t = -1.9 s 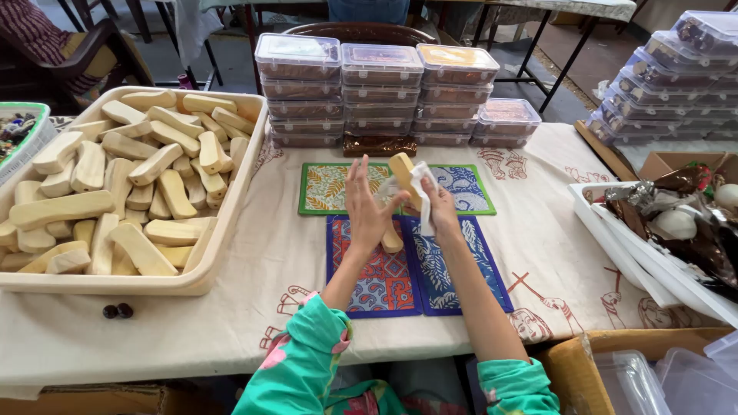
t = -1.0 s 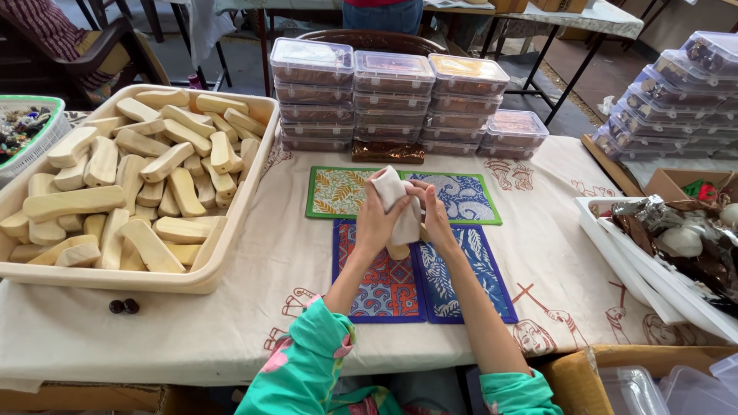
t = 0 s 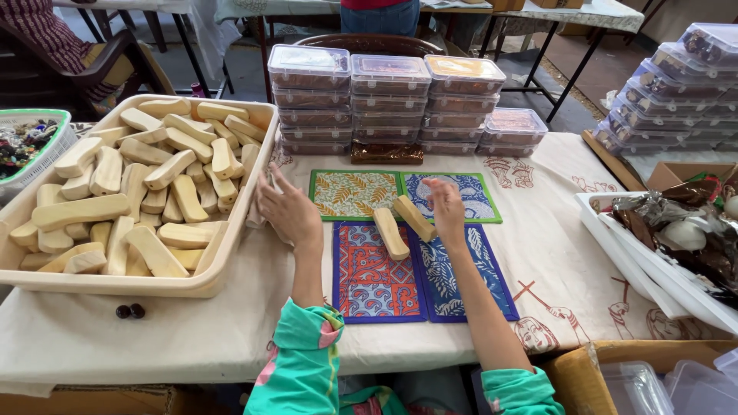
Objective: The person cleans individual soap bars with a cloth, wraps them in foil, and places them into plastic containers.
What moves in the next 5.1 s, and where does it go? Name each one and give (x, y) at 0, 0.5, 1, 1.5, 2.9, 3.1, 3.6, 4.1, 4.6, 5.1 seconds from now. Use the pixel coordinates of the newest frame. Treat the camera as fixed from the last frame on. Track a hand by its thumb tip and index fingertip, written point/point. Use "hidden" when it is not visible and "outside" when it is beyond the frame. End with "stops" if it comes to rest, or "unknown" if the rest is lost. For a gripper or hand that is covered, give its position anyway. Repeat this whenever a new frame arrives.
white cloth: (256, 210) (265, 217) (279, 220) stops
pale yellow soap bar: (414, 218) (414, 208) (434, 198) (420, 203) (411, 201) (413, 203) (403, 219) (397, 222) (406, 221) (405, 222)
pale yellow soap bar: (390, 234) (390, 234) (397, 242) (398, 207) (400, 199) (401, 201) (398, 210) (395, 211) (406, 210) (405, 210)
left hand: (298, 188)/(269, 166) (310, 197)/(280, 183) (387, 241)/(402, 225) (391, 222)/(383, 201) (404, 200)/(393, 194) (408, 210)/(395, 193) (387, 224)/(384, 188) (375, 232)/(373, 202) (387, 228)/(383, 197) (388, 227)/(387, 199)
right hand: (434, 183)/(425, 181) (408, 216)/(408, 192) (432, 196)/(450, 169) (429, 200)/(440, 192) (412, 198)/(413, 182) (413, 199)/(415, 184) (404, 227)/(401, 198) (408, 222)/(409, 202) (418, 224)/(421, 202) (418, 223)/(419, 202)

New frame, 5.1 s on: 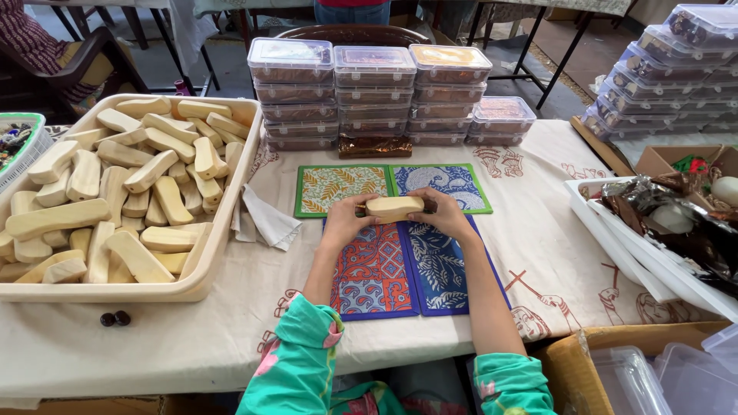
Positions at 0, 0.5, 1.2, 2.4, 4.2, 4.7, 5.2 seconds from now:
copper foil sheet: hidden hidden hidden hidden (713, 237) (710, 177) (707, 110)
left hand: (378, 222)/(377, 194) (378, 217)/(377, 190) (379, 220)/(377, 193) (387, 205)/(362, 165) (386, 210)/(374, 174) (386, 211)/(375, 175) (392, 208)/(376, 177)
right hand: (409, 218)/(409, 196) (411, 211)/(410, 186) (412, 216)/(412, 193) (635, 66)/(693, 15) unknown

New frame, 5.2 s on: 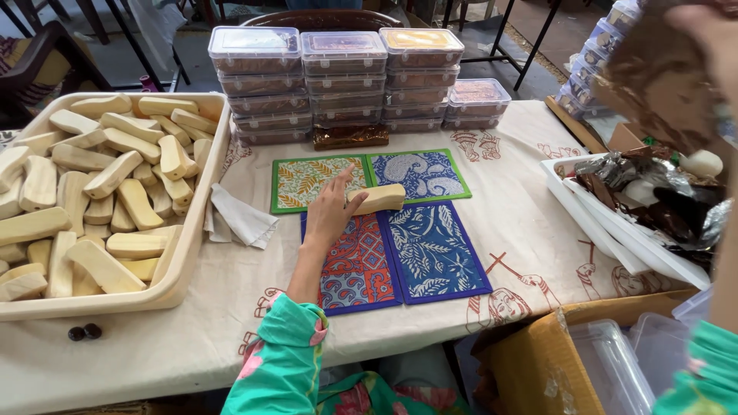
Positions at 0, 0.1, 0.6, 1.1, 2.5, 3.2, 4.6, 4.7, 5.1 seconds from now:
pale yellow soap bar: (379, 205) (379, 205) (379, 205) (376, 204) (371, 188) (372, 195) (379, 222) (380, 216) (379, 215)
pale yellow soap bar: (377, 195) (377, 195) (377, 195) (375, 192) (380, 178) (381, 181) (378, 207) stops
copper foil sheet: (663, 81) (590, 51) (376, 122) (241, 153) (342, 171) (343, 180) (347, 174) (348, 176) (354, 184)
left hand: (367, 194)/(349, 163) (367, 191)/(349, 162) (335, 162)/(335, 155) (284, 170)/(261, 150) (380, 229)/(377, 215) (384, 227)/(381, 202) (353, 175)/(331, 155) (357, 183)/(343, 159) (377, 226)/(366, 196)
right hand: (644, 35)/(669, 20) (586, 27)/(613, 12) (428, 99)/(426, 99) (381, 199)/(385, 170) (387, 193)/(384, 167) (391, 198)/(379, 176) (385, 212)/(386, 196) (385, 209)/(387, 196) (385, 204)/(382, 181)

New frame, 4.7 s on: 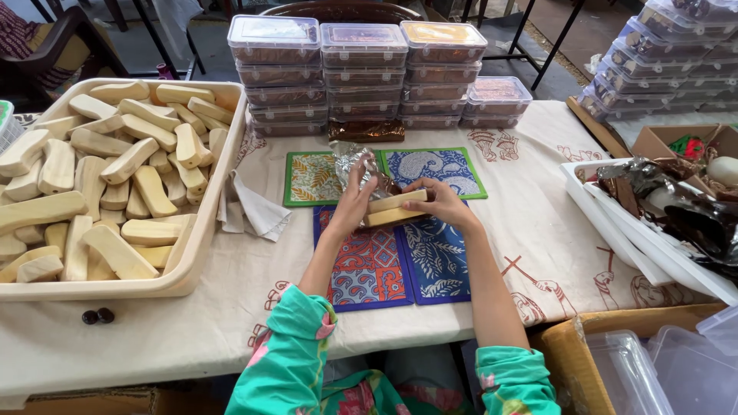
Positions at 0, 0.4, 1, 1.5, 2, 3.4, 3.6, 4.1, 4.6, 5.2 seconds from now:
copper foil sheet: (367, 173) (372, 181) (389, 178) (388, 186) (388, 191) (394, 193) (394, 191) (390, 195) (388, 206) (388, 203)
left hand: (375, 181)/(362, 156) (394, 224)/(384, 194) (392, 226)/(386, 194) (401, 227)/(382, 194) (392, 224)/(383, 196) (395, 241)/(391, 222) (392, 227)/(390, 220) (390, 224)/(389, 202) (378, 211)/(375, 199) (376, 200)/(370, 194)
right hand: (403, 208)/(404, 195) (403, 203)/(401, 179) (427, 175)/(435, 172) (424, 176)/(426, 160) (421, 183)/(417, 163) (423, 186)/(420, 164) (418, 192)/(418, 162) (404, 222)/(406, 164) (409, 205)/(410, 163) (411, 192)/(418, 163)

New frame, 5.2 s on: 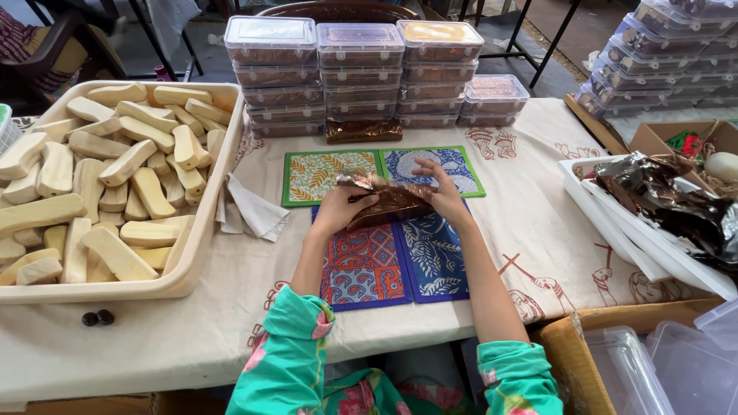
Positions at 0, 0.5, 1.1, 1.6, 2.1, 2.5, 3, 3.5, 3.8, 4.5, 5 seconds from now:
left hand: (375, 198)/(369, 192) (386, 201)/(377, 190) (383, 221)/(383, 191) (383, 221)/(382, 191) (383, 225)/(381, 197) (370, 195)/(349, 188) (361, 186)/(348, 185) (371, 195)/(359, 174) (372, 194)/(362, 175) (371, 193)/(368, 180) (371, 192)/(371, 180)
right hand: (411, 189)/(417, 160) (417, 194)/(416, 160) (416, 177)/(429, 158) (413, 179)/(408, 191) (395, 223)/(394, 193) (396, 223)/(395, 194) (394, 224)/(394, 195) (395, 213)/(398, 186) (402, 190)/(420, 159) (405, 187)/(421, 156) (404, 198)/(406, 182)

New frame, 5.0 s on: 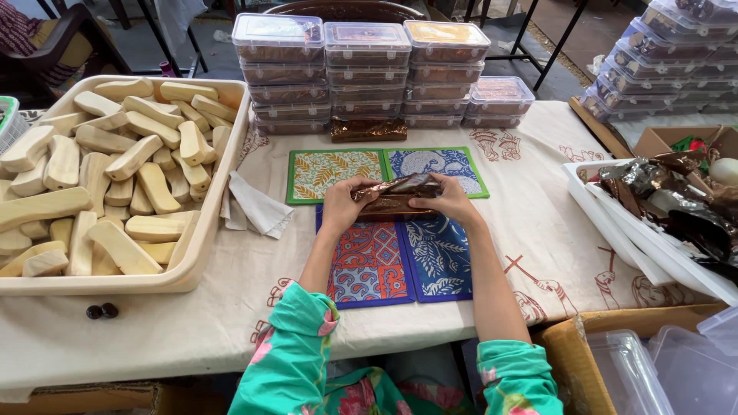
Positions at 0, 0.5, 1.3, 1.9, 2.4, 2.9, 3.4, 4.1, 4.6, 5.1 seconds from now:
copper foil sheet: (397, 196) (397, 204) (396, 205) (399, 200) (403, 201) (404, 200) (391, 200) (392, 200) (394, 201) (391, 130)
left hand: (377, 194)/(377, 182) (387, 204)/(384, 184) (385, 202)/(384, 195) (390, 211)/(386, 170) (392, 207)/(388, 193) (390, 203)/(384, 192) (362, 185)/(356, 183) (374, 206)/(367, 176) (377, 205)/(374, 189) (371, 131)/(370, 116)
right hand: (411, 201)/(413, 185) (411, 203)/(408, 192) (414, 203)/(409, 191) (414, 195)/(410, 187) (416, 193)/(413, 185) (433, 188)/(425, 181) (412, 202)/(410, 184) (413, 204)/(411, 187) (416, 202)/(413, 185) (410, 128)/(409, 115)

